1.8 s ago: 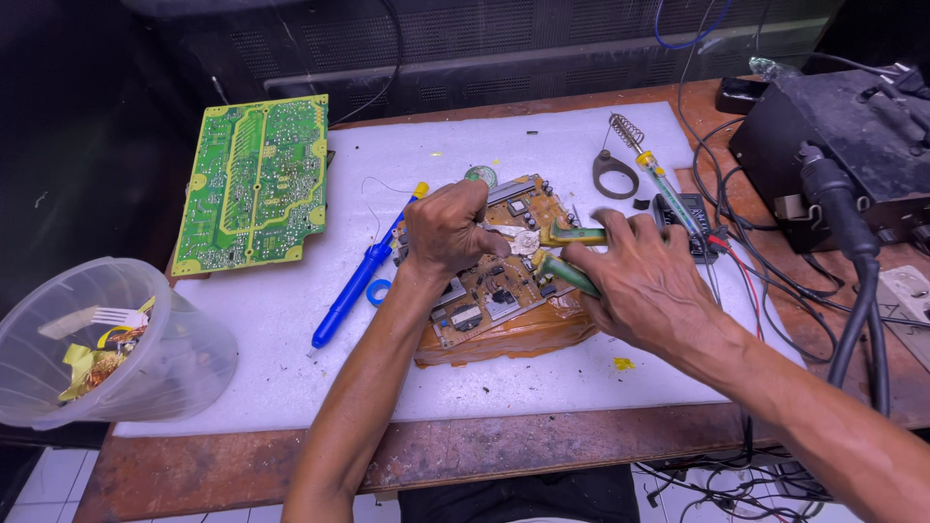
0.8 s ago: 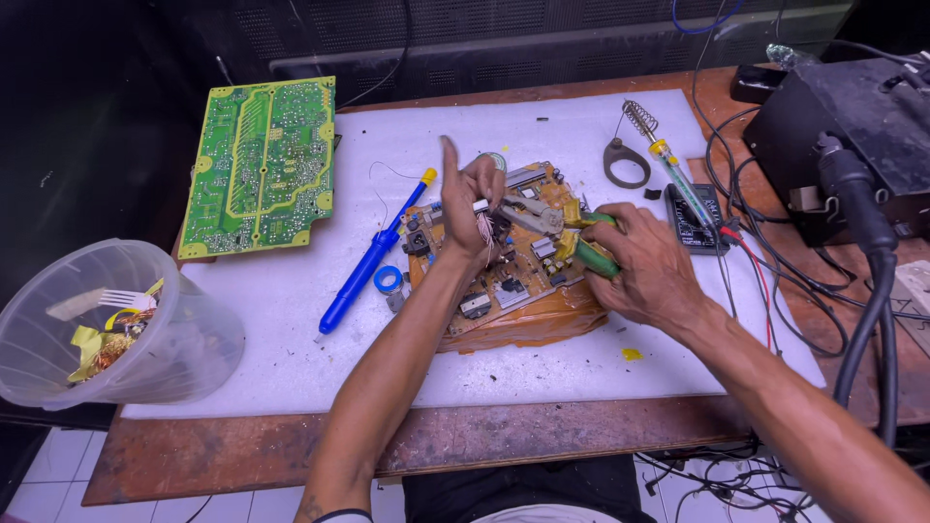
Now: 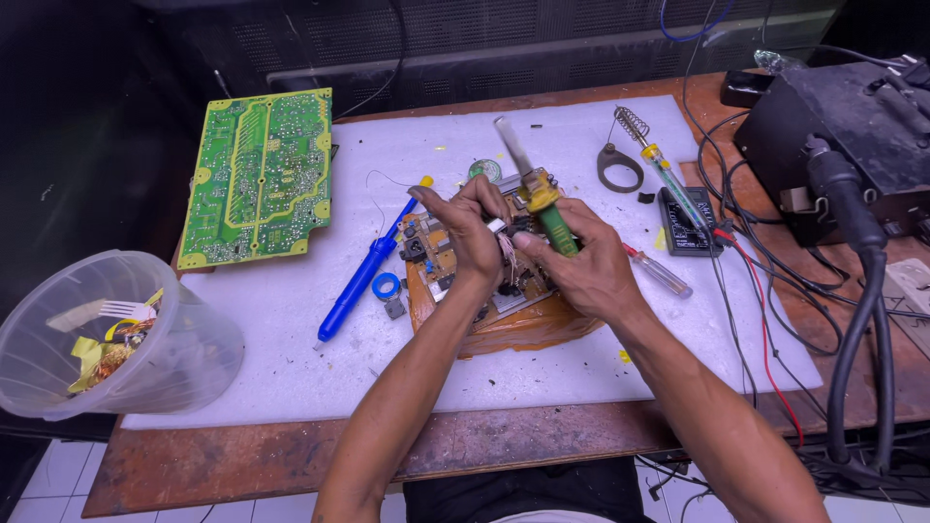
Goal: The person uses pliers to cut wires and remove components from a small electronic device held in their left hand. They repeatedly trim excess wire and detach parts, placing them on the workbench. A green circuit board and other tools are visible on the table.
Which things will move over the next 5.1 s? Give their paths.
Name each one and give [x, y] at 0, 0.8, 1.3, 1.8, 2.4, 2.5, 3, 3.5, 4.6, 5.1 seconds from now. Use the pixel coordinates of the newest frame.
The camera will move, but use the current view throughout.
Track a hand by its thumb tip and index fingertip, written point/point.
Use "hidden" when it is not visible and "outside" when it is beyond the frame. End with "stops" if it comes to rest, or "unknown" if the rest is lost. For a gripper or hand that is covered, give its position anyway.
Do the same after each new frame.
pliers with green and yellow handles: [542, 199] [536, 202] [533, 191] [517, 213] [520, 219] [522, 219] [553, 237] stops
small black and white transformer with copper wire: [509, 237] [498, 240] [491, 235] [470, 234] [463, 233] [464, 232] [463, 231] [450, 226] [446, 224] [432, 218]
left hand: [410, 200]/[491, 212] [463, 165]/[500, 212] [521, 226]/[511, 230] [488, 216]/[484, 212] [489, 218]/[482, 208] [490, 216]/[481, 205] [486, 215]/[481, 204] [462, 202]/[457, 194] [450, 194]/[450, 190] [429, 188]/[430, 183]
right hand: [517, 239]/[531, 246] [513, 252]/[520, 238] [524, 218]/[530, 221] [531, 243]/[533, 228] [542, 250]/[552, 245] [544, 250]/[552, 239] [525, 309]/[540, 268] [475, 443]/[458, 433] [132, 281]/[95, 290] [445, 248]/[442, 201]

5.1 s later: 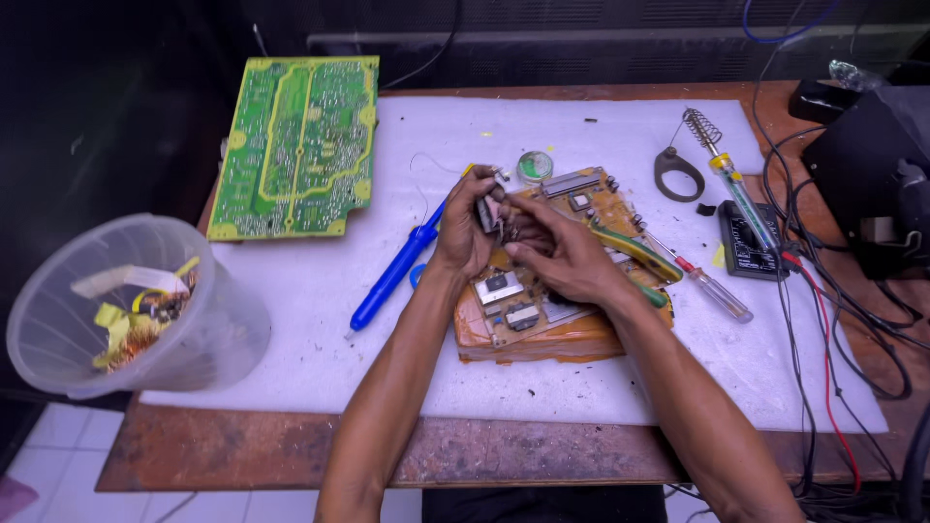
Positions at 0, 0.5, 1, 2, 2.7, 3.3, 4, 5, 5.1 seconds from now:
small black and white transformer with copper wire: [491, 212] [509, 206] [510, 205] [512, 207] [480, 190] [499, 200] [506, 217] stops
left hand: [492, 179]/[493, 174] [537, 211]/[513, 186] [543, 206]/[517, 182] [542, 203]/[513, 182] [511, 181]/[486, 161] [522, 203]/[505, 177] [531, 220]/[520, 199] [528, 213]/[525, 214] [527, 209]/[524, 212]
right hand: [508, 247]/[507, 195] [544, 226]/[550, 192] [560, 216]/[560, 192] [580, 210]/[564, 192] [565, 160]/[573, 147] [323, 204]/[302, 162] [548, 197]/[533, 190] [549, 201]/[540, 190] [548, 205]/[539, 193]

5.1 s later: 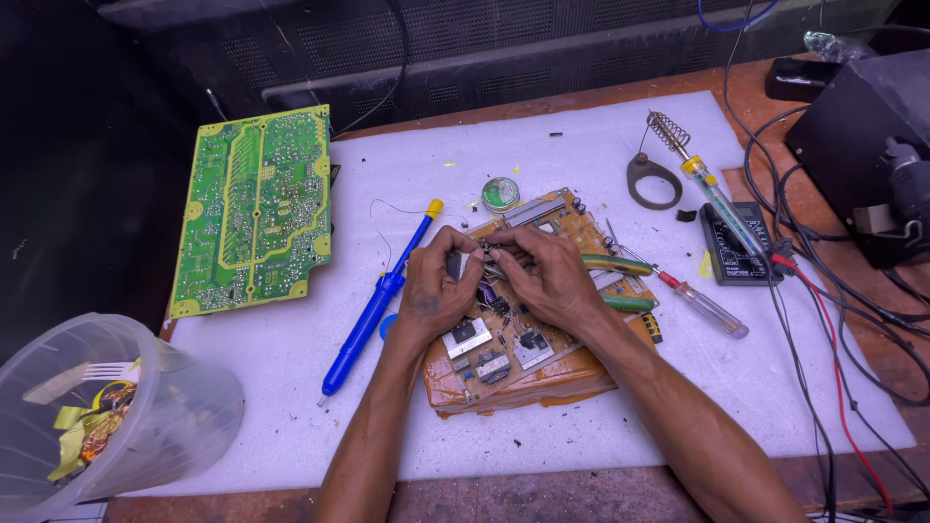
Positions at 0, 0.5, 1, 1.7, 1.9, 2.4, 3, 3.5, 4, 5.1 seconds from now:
small black and white transformer with copper wire: [462, 263] [448, 277] [431, 275] [412, 279] [415, 279] [417, 273] [416, 260] [420, 265] [500, 265] [504, 275]
small black core fragment: hidden [508, 220] [513, 270] [470, 273] [468, 269] [486, 254] hidden hidden hidden hidden
left hand: [478, 254]/[477, 257] [474, 263]/[469, 262] [418, 240]/[418, 242] [429, 244]/[402, 239] [450, 270]/[447, 261] [448, 259]/[446, 251] [392, 249]/[404, 221] [390, 254]/[392, 215] [496, 268]/[467, 214] [516, 285]/[510, 260]
right hand: [497, 249]/[487, 238] [516, 227]/[508, 214] [481, 287]/[481, 267] [465, 284]/[462, 264] [471, 278]/[462, 257] [487, 265]/[480, 236] [40, 347]/[3, 340] [405, 301]/[397, 249] [517, 273]/[516, 245] [528, 276]/[532, 270]

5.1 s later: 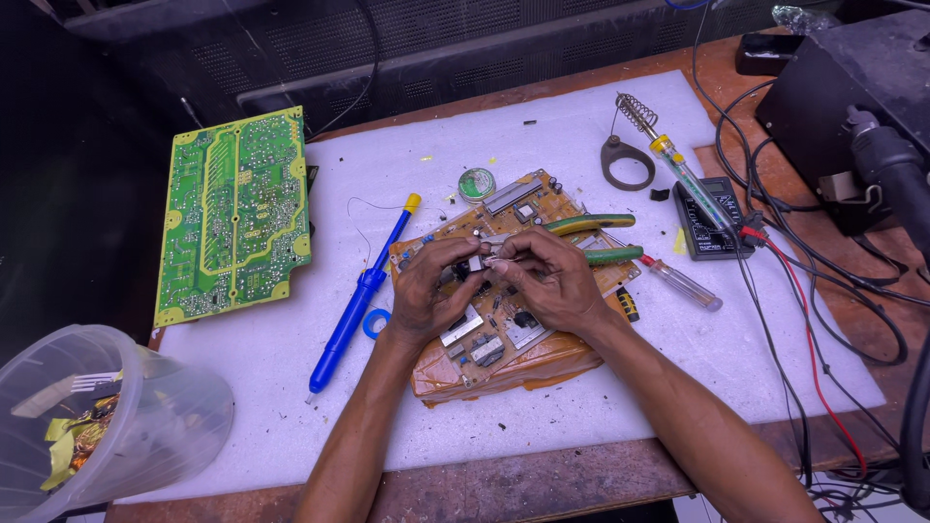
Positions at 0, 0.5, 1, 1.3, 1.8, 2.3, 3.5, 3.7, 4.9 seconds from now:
pliers with green and yellow handles: [570, 235] [570, 235] [570, 235] [570, 235] [570, 235] [570, 235] [570, 235] [535, 243] [529, 252]
small black and white transformer with copper wire: [474, 263] [489, 262] [479, 259] [477, 258] [477, 262] [476, 260] [438, 234] [429, 236] [423, 227]
left hand: [486, 271]/[477, 247] [487, 272]/[447, 206] [484, 266]/[432, 202] [483, 265]/[437, 207] [484, 267]/[449, 211] [483, 265]/[441, 206] [439, 241]/[429, 205] [424, 235]/[410, 186] [410, 226]/[409, 206]
right hand: [497, 262]/[502, 257] [513, 244]/[504, 240] [506, 254]/[499, 244] [506, 257]/[503, 247] [505, 255]/[500, 249] [508, 256]/[504, 247] [519, 269]/[523, 228] [532, 271]/[542, 235] [526, 283]/[537, 285]

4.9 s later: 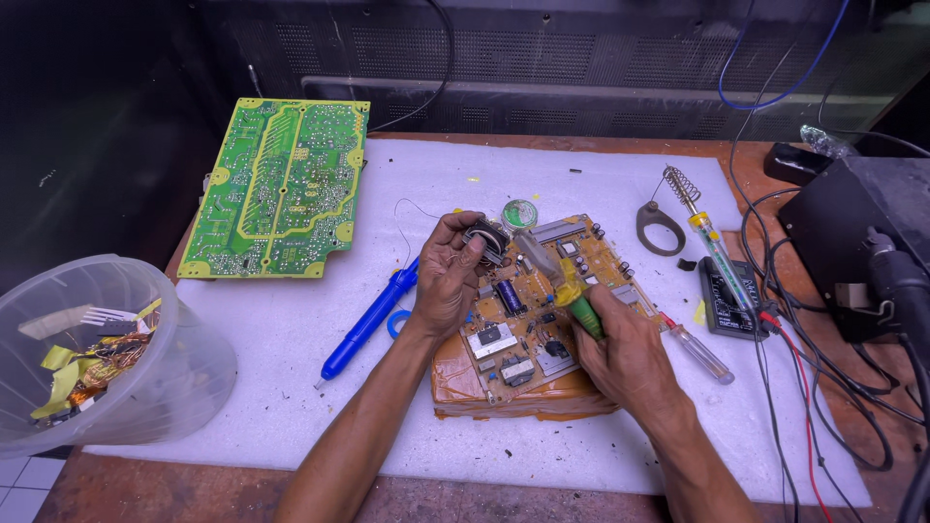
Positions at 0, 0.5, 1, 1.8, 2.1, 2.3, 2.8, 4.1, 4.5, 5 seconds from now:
pliers with green and yellow handles: [568, 289] [558, 294] [566, 301] [593, 310] [594, 311] [585, 318] [586, 317] [590, 325] stops
small black and white transformer with copper wire: [487, 243] [486, 251] [480, 262] [493, 272] [488, 287] [490, 293] [498, 297] [514, 302] stops
left hand: [477, 238]/[477, 220] [472, 239]/[475, 228] [429, 214]/[470, 252] [463, 218]/[505, 271] [441, 244]/[483, 270] [443, 252]/[481, 280] [496, 275]/[484, 286] [490, 253]/[511, 295] [505, 244]/[516, 300] [490, 224]/[511, 288]
right hand: [573, 317]/[584, 322] [565, 326]/[569, 301] [572, 330]/[588, 287] [607, 341]/[624, 317] [608, 345]/[611, 337] [604, 357]/[602, 338] [610, 351]/[617, 328] [600, 363]/[607, 297] [602, 363]/[607, 319] [594, 353]/[593, 303]

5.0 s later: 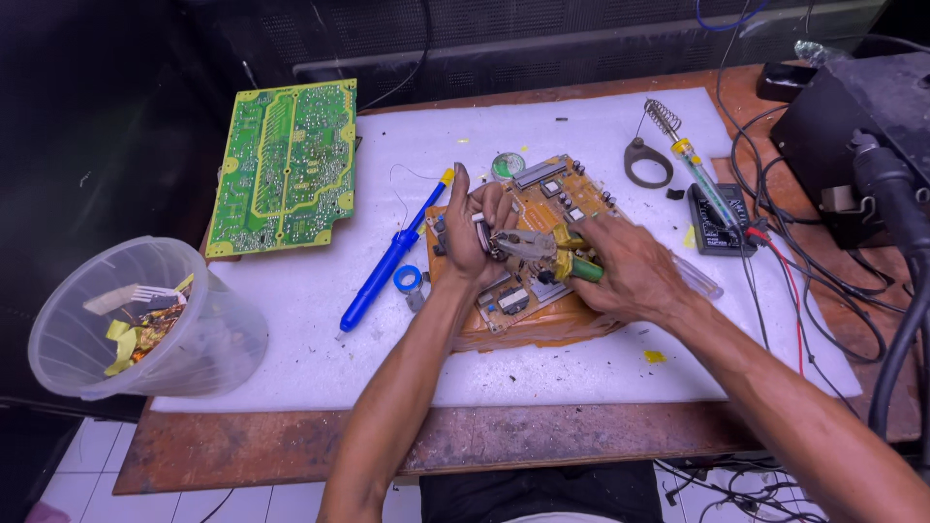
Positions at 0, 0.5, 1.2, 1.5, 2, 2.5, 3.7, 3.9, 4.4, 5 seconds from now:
pliers with green and yellow handles: [562, 256] [563, 253] [557, 248] [561, 254] [568, 254] [573, 271] [588, 250] [589, 253] [576, 228] [566, 233]
small black and white transformer with copper wire: [487, 237] [489, 234] [478, 228] [480, 231] [492, 238] [491, 244] [486, 219] [478, 213] [462, 222] [502, 230]
left hand: [459, 165]/[486, 222] [439, 179]/[486, 220] [419, 187]/[463, 215] [425, 184]/[466, 217] [463, 168]/[490, 220] [487, 162]/[497, 228] [471, 156]/[490, 196] [468, 155]/[483, 190] [447, 157]/[467, 197] [502, 184]/[509, 229]
right hand: [575, 278]/[569, 232] [584, 281]/[587, 266] [570, 279]/[581, 262] [577, 278]/[587, 250] [578, 278]/[585, 252] [581, 296]/[583, 273] [605, 272]/[606, 246] [620, 263]/[606, 247] [604, 243]/[594, 224] [603, 269]/[587, 240]

